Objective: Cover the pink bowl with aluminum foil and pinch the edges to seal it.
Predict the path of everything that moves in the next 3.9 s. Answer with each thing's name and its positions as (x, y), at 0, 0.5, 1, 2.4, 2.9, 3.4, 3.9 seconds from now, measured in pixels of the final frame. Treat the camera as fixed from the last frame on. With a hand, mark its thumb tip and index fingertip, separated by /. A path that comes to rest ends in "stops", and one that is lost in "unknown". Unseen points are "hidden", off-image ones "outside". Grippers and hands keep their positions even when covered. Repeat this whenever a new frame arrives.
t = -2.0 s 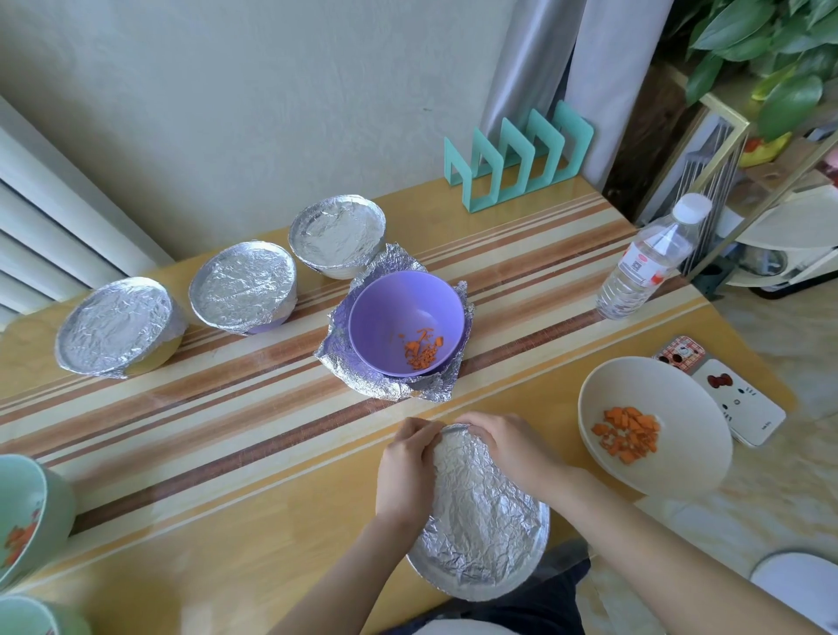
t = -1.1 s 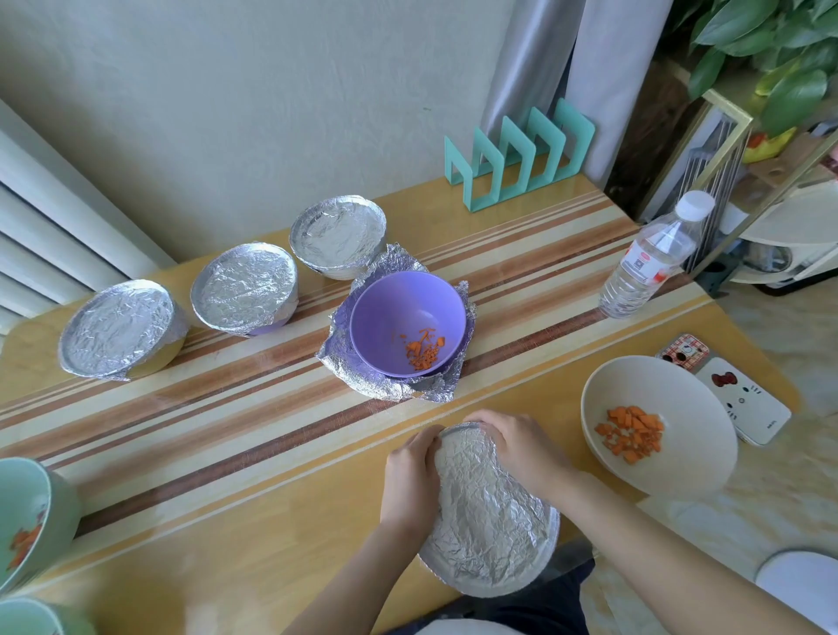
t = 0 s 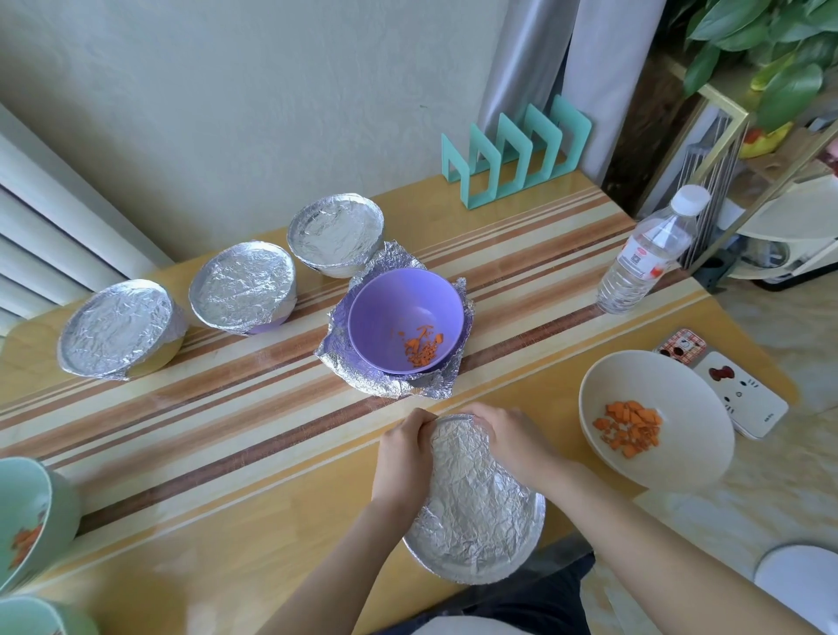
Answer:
left hand: (427, 422)/(437, 427) (425, 426)/(439, 424) (431, 422)/(438, 424) (434, 424)/(441, 421) (417, 439)/(435, 422) (430, 426)/(438, 426) (433, 429)/(442, 426)
right hand: (488, 420)/(454, 405) (482, 418)/(466, 410) (486, 426)/(455, 413) (475, 423)/(447, 415) stops

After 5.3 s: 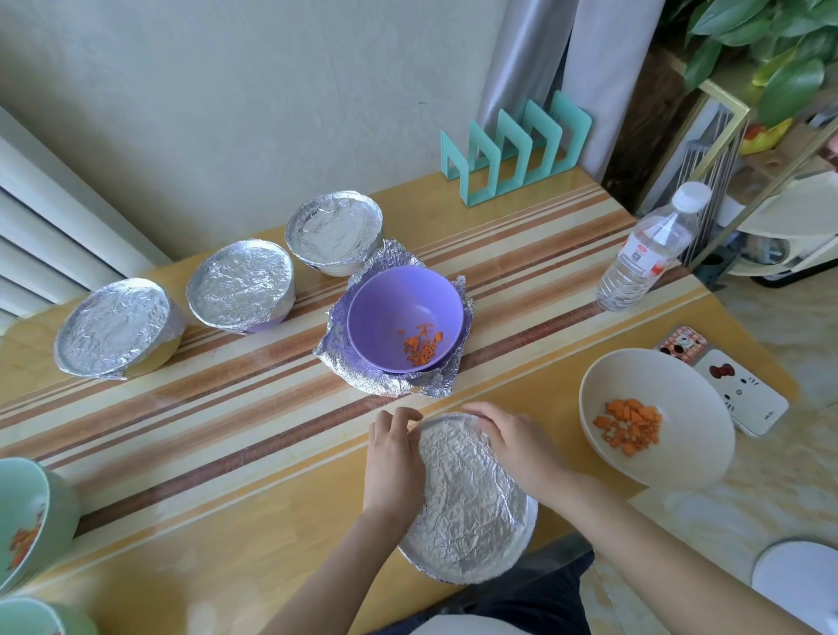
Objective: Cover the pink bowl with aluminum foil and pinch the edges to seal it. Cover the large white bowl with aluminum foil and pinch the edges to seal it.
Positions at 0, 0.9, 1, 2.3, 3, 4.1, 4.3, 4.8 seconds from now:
foil-covered pink bowl: (466, 499) (466, 504) (466, 506) (463, 503) (464, 494) (420, 255) (422, 226) (441, 188)
left hand: (412, 427)/(421, 418) (418, 433)/(438, 428) (419, 432)/(436, 427) (418, 435)/(436, 428) (405, 432)/(423, 422) (332, 236)/(339, 214) (340, 197)/(350, 180) (376, 288)/(374, 267)
right hand: (476, 416)/(461, 402) (480, 424)/(440, 402) (478, 424)/(440, 403) (481, 422)/(467, 423) (485, 416)/(471, 412) (480, 289)/(469, 290) (479, 260)/(463, 261) (484, 207)/(479, 207)

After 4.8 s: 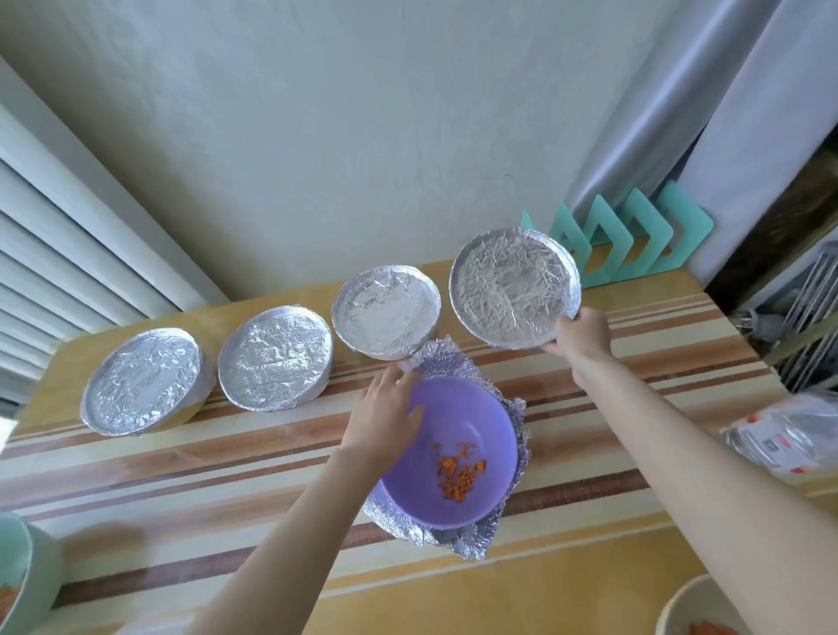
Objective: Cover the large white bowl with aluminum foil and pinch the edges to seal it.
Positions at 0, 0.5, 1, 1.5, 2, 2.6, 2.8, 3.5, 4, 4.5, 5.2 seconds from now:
large white bowl: (700, 613) (700, 613) (700, 613) (700, 613) (700, 613) (700, 613) (700, 613) (700, 613) (700, 613) outside outside
purple bowl with carrot bits: (448, 453) (450, 453) (445, 451) (466, 436) (501, 401) (465, 423) (451, 439) stops
aluminum foil sheet: (426, 526) (426, 526) (402, 517) (402, 475) (412, 467) (258, 357) (229, 378) (423, 599) outside outside outside
left hand: (417, 400)/(420, 371) (398, 394)/(417, 375) (363, 416)/(366, 407) (372, 433)/(354, 415) (381, 381)/(379, 391) (221, 348)/(225, 346) (216, 357)/(218, 356) (296, 431)/(294, 458) (513, 516)/(507, 510) outside/(642, 634) outside
right hand: (562, 320)/(556, 315) (549, 333)/(552, 325) (503, 402)/(506, 389) (533, 418)/(534, 434) (564, 414)/(560, 435) (523, 441)/(514, 443) (514, 450)/(513, 451) (513, 473)/(527, 457) (771, 603)/outside outside outside

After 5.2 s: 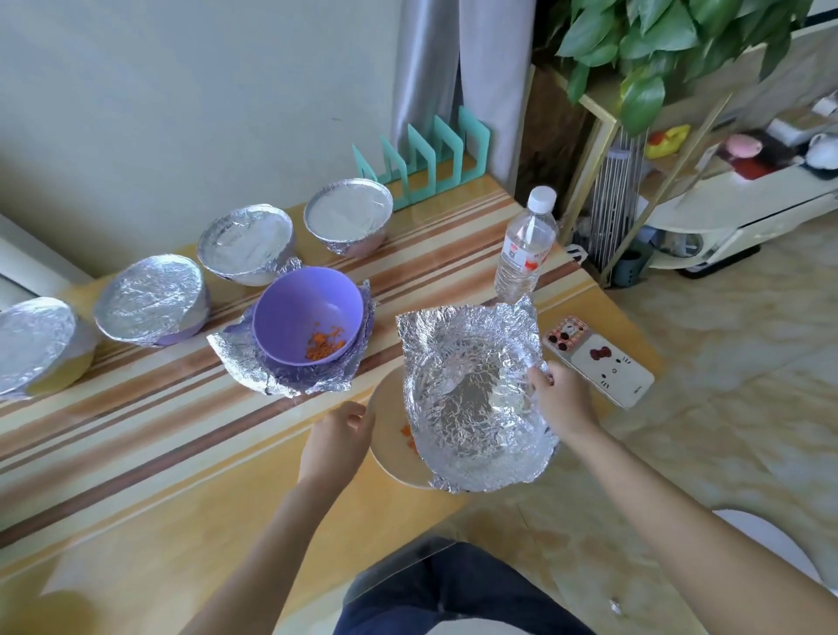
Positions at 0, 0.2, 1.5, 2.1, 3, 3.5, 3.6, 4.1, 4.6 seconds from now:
large white bowl: (439, 426) (437, 422) (437, 422) (437, 422) (430, 426) (431, 422) (431, 424) (424, 420) (422, 427)
aluminum foil sheet: (474, 394) (455, 394) (436, 412) (431, 412) (433, 431) (435, 431) (434, 432) (427, 430) (425, 432)
left hand: (372, 407)/(372, 414) (398, 383)/(391, 396) (419, 410)/(415, 387) (442, 454)/(423, 395) (417, 378)/(423, 339) (401, 363)/(414, 359) (401, 362)/(414, 360) (408, 428)/(365, 392) (378, 482)/(371, 448)
right hand: (533, 371)/(533, 393) (513, 370)/(508, 387) (490, 382)/(496, 401) (452, 395)/(415, 365) (437, 368)/(428, 344) (447, 363)/(443, 367) (449, 363)/(444, 367) (414, 414)/(422, 351) (433, 467)/(429, 378)

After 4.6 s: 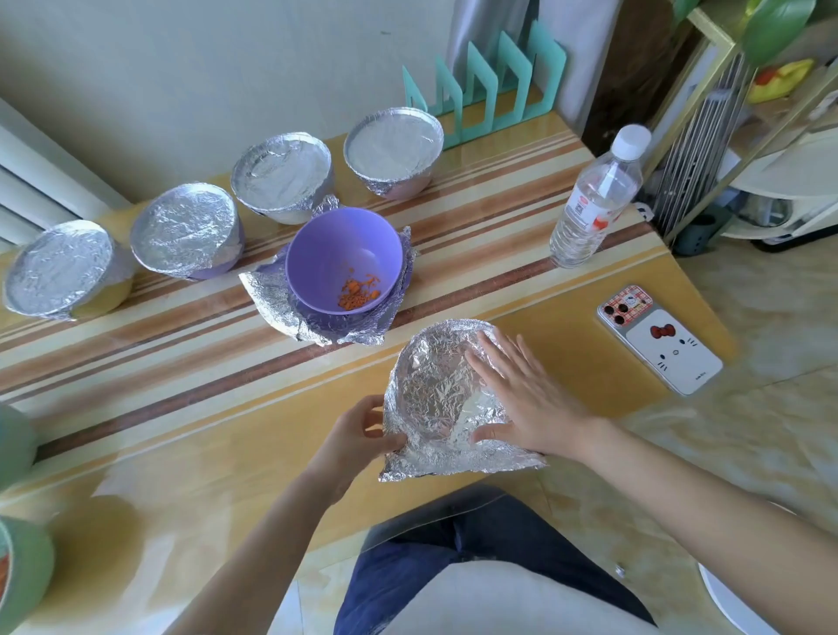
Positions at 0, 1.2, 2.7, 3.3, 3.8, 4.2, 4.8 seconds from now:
large white bowl: (458, 395) (463, 389) (463, 425) (467, 426) (462, 416) (449, 406) (462, 408)
aluminum foil sheet: (458, 398) (462, 392) (463, 426) (467, 427) (462, 417) (449, 406) (462, 408)
left hand: (405, 442)/(400, 406) (400, 405)/(396, 391) (405, 386)/(406, 361) (422, 361)/(439, 347) (394, 376)/(412, 358) (397, 438)/(396, 439) (408, 359)/(422, 340)
right hand: (465, 436)/(468, 342) (494, 354)/(499, 313) (510, 368)/(499, 341) (473, 351)/(447, 340) (475, 340)/(467, 309) (494, 359)/(490, 329) (505, 363)/(491, 336)

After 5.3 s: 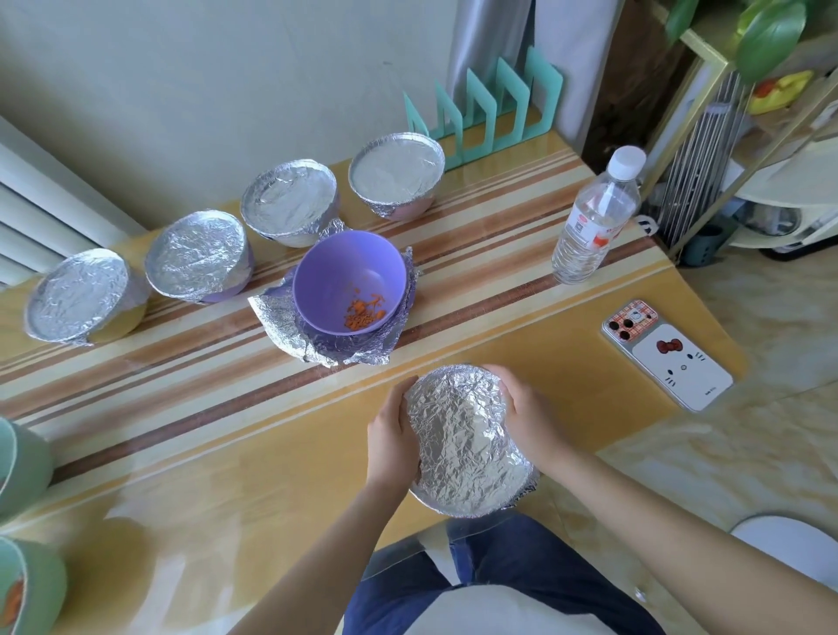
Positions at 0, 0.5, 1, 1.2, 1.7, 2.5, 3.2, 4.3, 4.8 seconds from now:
large white bowl: (469, 441) (472, 448) (476, 454) (477, 457) (482, 460) (485, 463) (490, 470) (480, 482) (481, 482)
aluminum foil sheet: (469, 441) (472, 448) (476, 454) (477, 457) (482, 460) (485, 463) (490, 470) (480, 482) (481, 482)
left hand: (400, 405)/(418, 378) (408, 396)/(418, 379) (413, 399)/(420, 391) (412, 400)/(420, 397) (414, 408)/(423, 404) (417, 415)/(432, 401) (418, 415)/(437, 409) stops
right hand: (503, 384)/(484, 362) (472, 374)/(446, 360) (468, 373)/(429, 370) (464, 377)/(426, 373) (467, 383)/(436, 383) (499, 392)/(466, 376) (485, 387)/(442, 386) (473, 401)/(433, 393) (465, 399)/(451, 390)

